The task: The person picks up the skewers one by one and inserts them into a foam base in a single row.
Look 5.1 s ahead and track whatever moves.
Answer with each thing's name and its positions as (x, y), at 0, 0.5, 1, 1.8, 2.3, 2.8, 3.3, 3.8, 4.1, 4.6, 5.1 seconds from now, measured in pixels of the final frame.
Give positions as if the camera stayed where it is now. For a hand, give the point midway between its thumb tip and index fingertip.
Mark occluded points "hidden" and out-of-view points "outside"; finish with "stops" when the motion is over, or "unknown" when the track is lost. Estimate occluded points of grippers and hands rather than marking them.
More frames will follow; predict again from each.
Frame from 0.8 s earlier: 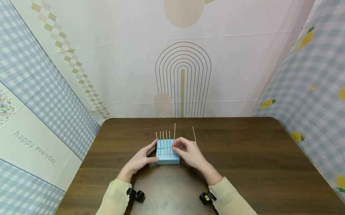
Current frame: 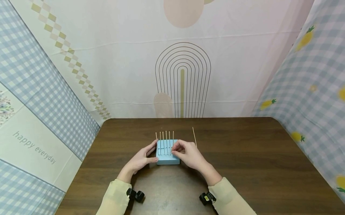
right hand: (173, 151) (173, 151) (174, 152) (172, 152) (173, 151) (176, 149) (187, 141) (195, 143) (197, 145) stops

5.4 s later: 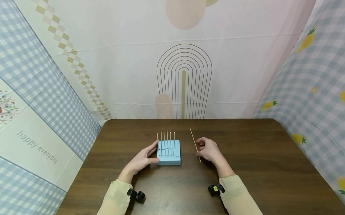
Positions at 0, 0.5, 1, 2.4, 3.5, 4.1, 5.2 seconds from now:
thin wooden skewer: (196, 146) (197, 146) (197, 142) (181, 134) (180, 141) (180, 144) (180, 144)
right hand: (198, 148) (199, 148) (199, 147) (180, 143) (179, 151) stops

